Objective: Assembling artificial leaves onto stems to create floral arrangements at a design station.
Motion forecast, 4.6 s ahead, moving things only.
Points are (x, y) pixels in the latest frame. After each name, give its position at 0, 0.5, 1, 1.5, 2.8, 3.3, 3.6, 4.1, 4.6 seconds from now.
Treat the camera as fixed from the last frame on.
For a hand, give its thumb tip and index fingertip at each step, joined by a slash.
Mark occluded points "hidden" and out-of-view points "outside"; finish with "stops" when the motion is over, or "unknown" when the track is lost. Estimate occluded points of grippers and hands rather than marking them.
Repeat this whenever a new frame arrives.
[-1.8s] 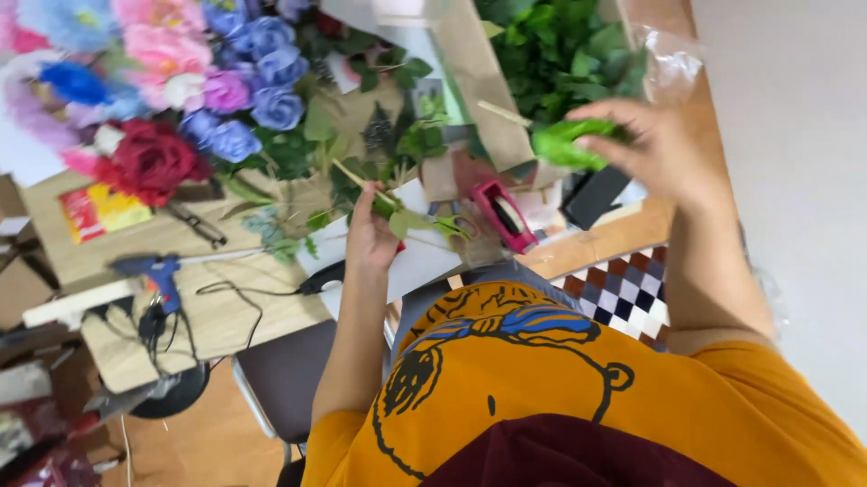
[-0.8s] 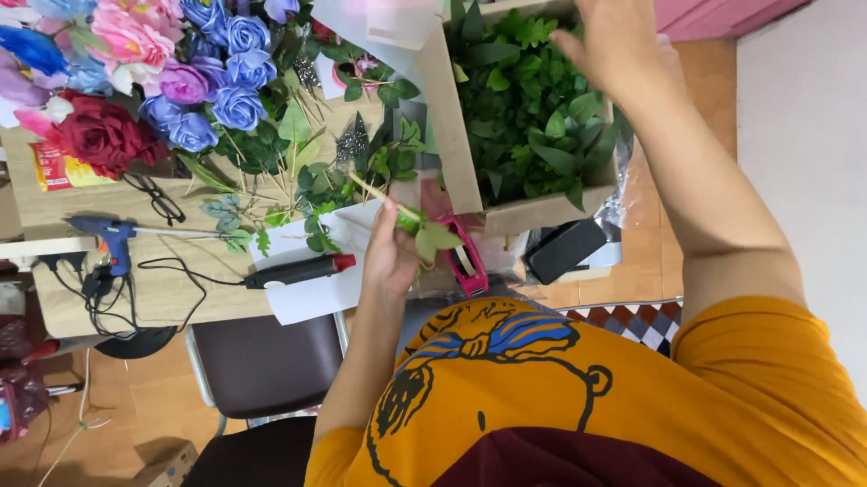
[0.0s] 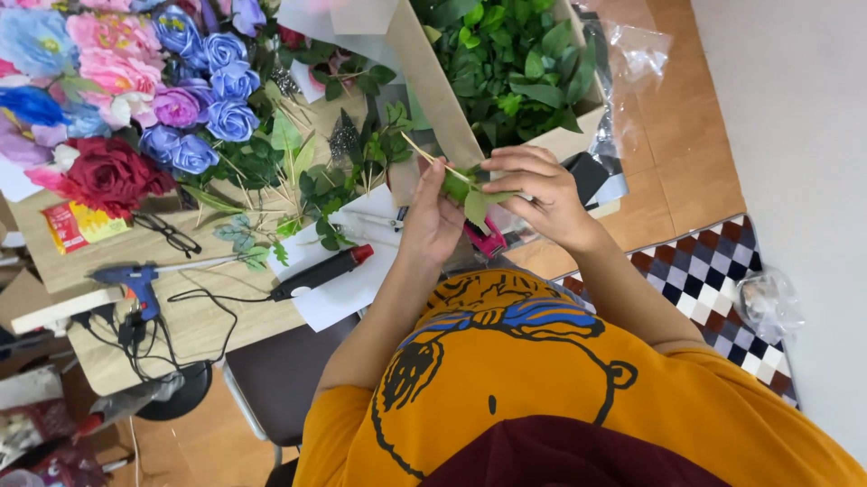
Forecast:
pale green lobed leaf on a stick: (477, 203) (632, 14) hidden hidden hidden hidden hidden hidden hidden
small bright green leaf on a stick: (455, 187) (431, 225) (423, 225) (461, 209) (626, 99) (607, 87) (592, 92) stops
left hand: (437, 168)/(443, 163) (410, 208)/(414, 210) (398, 214)/(403, 213) (447, 192)/(453, 183) (439, 180)/(442, 165) (397, 181)/(396, 171) (382, 200)/(381, 191) (307, 198)/(299, 194) (300, 191)/(299, 201)
right hand: (486, 194)/(482, 185) (627, 11)/(636, 37) outside (531, 97)/(534, 73) (612, 103)/(615, 80) (601, 90)/(597, 65) (574, 101)/(588, 73) (574, 111)/(596, 73) (493, 192)/(497, 168)

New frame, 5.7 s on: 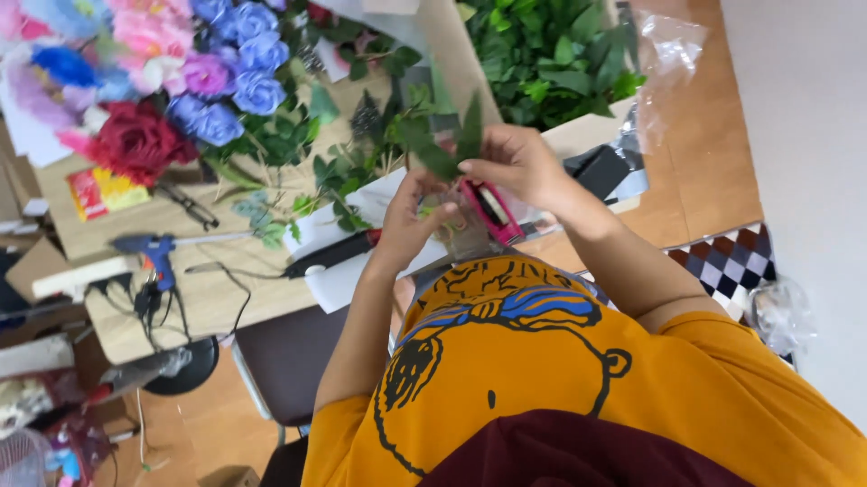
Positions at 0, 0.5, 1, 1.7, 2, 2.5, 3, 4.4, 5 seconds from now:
sprig of long dark pointed leaves: (450, 143) hidden hidden outside stops
small dark green leaf sprig: hidden hidden hidden (293, 145) (297, 136) (426, 145) (580, 64) hidden hidden
left hand: (457, 208)/(443, 176) (460, 176)/(461, 157) (453, 190)/(448, 177) (309, 158)/(302, 163) (308, 156)/(309, 157) (421, 182)/(412, 178) (501, 142)/(474, 116) (455, 129)/(440, 113) (308, 147)/(303, 149)

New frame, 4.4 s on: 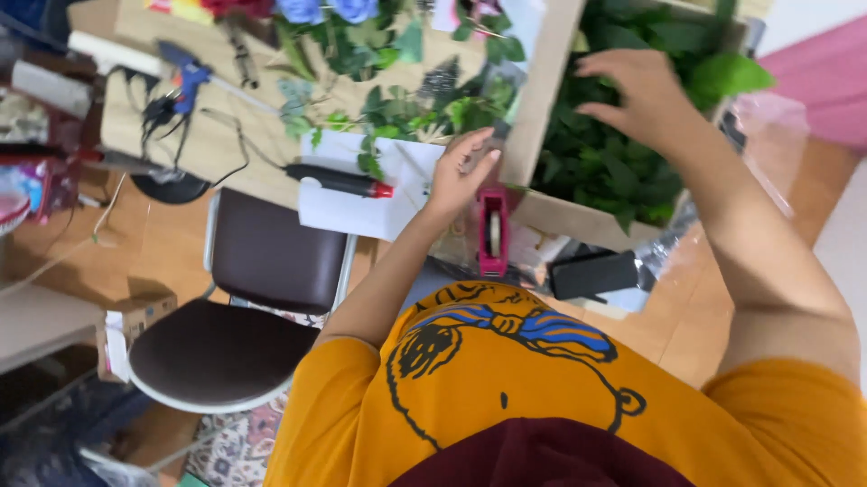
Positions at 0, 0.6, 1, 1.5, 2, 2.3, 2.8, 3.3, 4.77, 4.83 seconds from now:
small green leaf sprig: hidden hidden (373, 44) (380, 48) (509, 191) (652, 131) (584, 39) hidden hidden hidden
dark green leaf stem: hidden hidden hidden hidden hidden hidden hidden (341, 63) (571, 146) (619, 123)
left hand: (493, 154)/(491, 131) (372, 75)/(368, 74) (364, 74)/(365, 68) (371, 93)/(370, 89) (497, 208)/(500, 204) (495, 188)/(498, 165) (456, 198)/(460, 181) (357, 93)/(353, 88) (456, 175)/(456, 159) (454, 170)/(453, 160)
right hand: (576, 114)/(579, 73) (559, 204)/(563, 191) (519, 212)/(523, 200) (498, 197)/(500, 180) (530, 198)/(525, 189) (671, 133)/(677, 127) (579, 51)/(581, 44) (593, 69)/(599, 31) (589, 151)/(594, 138) (643, 127)/(649, 115)

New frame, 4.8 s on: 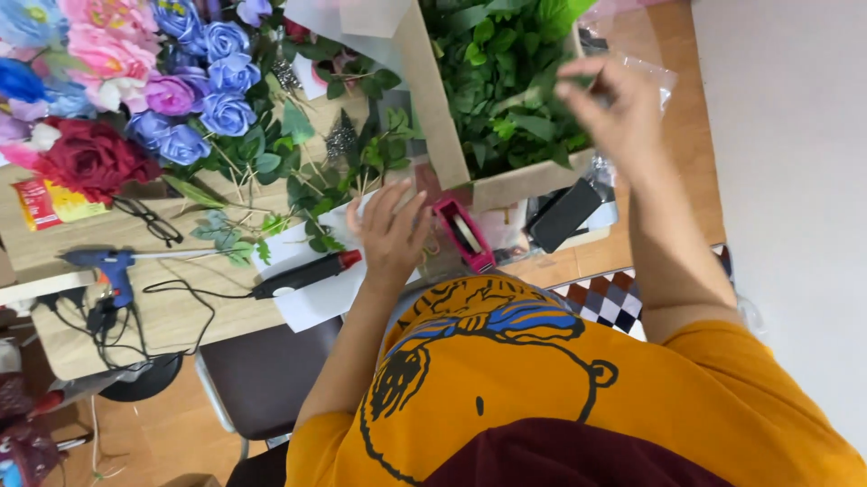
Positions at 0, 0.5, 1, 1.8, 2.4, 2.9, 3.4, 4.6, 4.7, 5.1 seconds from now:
long olive green leaf: (194, 192) (194, 192) (194, 192) (189, 179) (430, 196) (508, 15) hidden hidden hidden hidden
bright green oak-shaped leaf sprig: (271, 231) (271, 231) (271, 231) (271, 231) (271, 231) (271, 231) (271, 231) (220, 199) (197, 185) (312, 197)
grey-green rose leaf sprig: (215, 229) (215, 229) (215, 229) (215, 229) (215, 229) (215, 229) (215, 229) (176, 203) (158, 196) (245, 206)
left hand: (428, 206)/(423, 199) (386, 220)/(393, 215) (286, 247)/(275, 239) (233, 211)/(231, 211) (412, 218)/(412, 217) (419, 214)/(413, 204) (374, 240)/(374, 233) (192, 218)/(184, 215) (189, 220)/(178, 216) (265, 220)/(260, 212)

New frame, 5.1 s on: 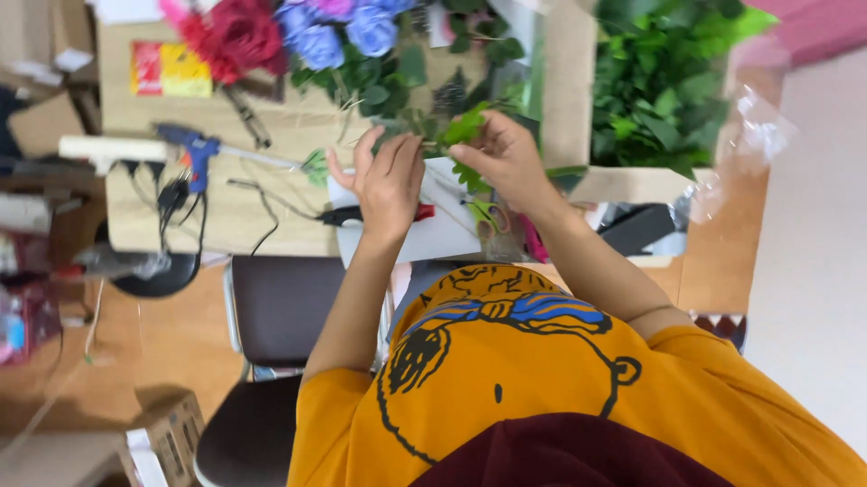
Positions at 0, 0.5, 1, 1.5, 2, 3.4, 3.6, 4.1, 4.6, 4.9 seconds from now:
bright green oak-shaped leaf sprig: (466, 141) (728, 143) (625, 143) (615, 141) stops
grey-green rose leaf sprig: (400, 131) (446, 129) (464, 131) (609, 124) (648, 139) hidden hidden hidden hidden hidden
green rose leaf sprig: hidden hidden hidden hidden hidden (330, 80) (346, 85) (517, 116) (709, 67) (649, 25)
left hand: (417, 150)/(418, 140) (473, 140)/(475, 141) (479, 143)/(491, 142) (582, 135)/(582, 127) (614, 159)/(610, 134) (346, 88)/(344, 94) (359, 114)/(359, 112) (508, 178)/(507, 175) (592, 180)/(585, 142) (545, 182)/(541, 166)
right hand: (451, 150)/(457, 123) (704, 136)/(717, 134) (619, 145)/(626, 132) (659, 143)/(640, 98) (670, 134)/(680, 123) (649, 134)/(655, 118) (637, 139)/(641, 126) (570, 129)/(584, 62) (728, 65)/(737, 60) (646, 20)/(646, 18)

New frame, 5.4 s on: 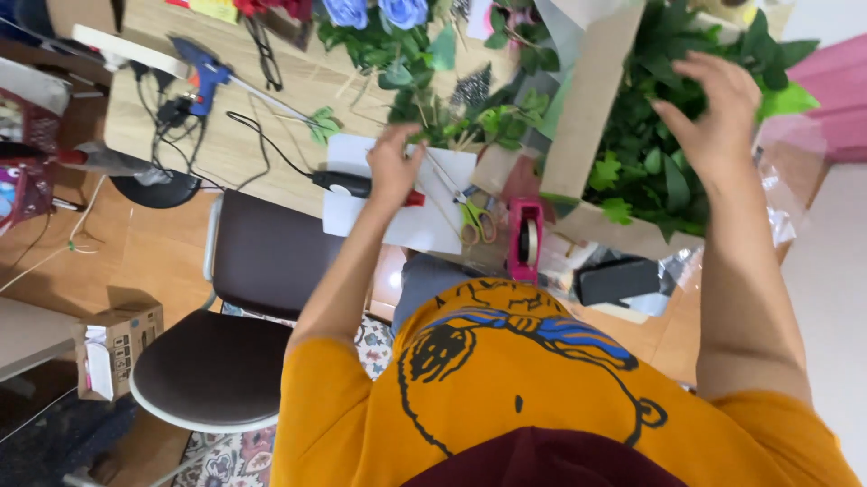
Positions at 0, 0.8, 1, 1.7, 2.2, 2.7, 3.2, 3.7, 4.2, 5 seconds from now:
green rose leaf sprig: (397, 74) (402, 42) (535, 125) (715, 65) hidden hidden hidden hidden hidden hidden
broad blue-green leaf on a stick: hidden hidden hidden (397, 74) (397, 74) (409, 66) (531, 85) (589, 128) (716, 91) (677, 99)
light green multi-leaf sprig: hidden hidden hidden hidden hidden (380, 51) (483, 108) (521, 117) (480, 130) (568, 149)
left hand: (422, 143)/(420, 128) (392, 103)/(391, 99) (469, 158)/(472, 160) (404, 125)/(403, 117) (372, 77)/(349, 67) (371, 87)/(373, 81) (486, 141)/(480, 145) (507, 159)/(506, 157) (487, 172)/(485, 162) (565, 189)/(568, 183)
right hand: (653, 102)/(676, 68) (608, 168)/(613, 156) (541, 160)/(573, 117) (713, 81)/(716, 63) (711, 122)/(738, 87) (648, 152)/(661, 134) (521, 119)/(530, 117) (575, 146)/(582, 153) (702, 108)/(709, 107) (677, 143)/(673, 122)

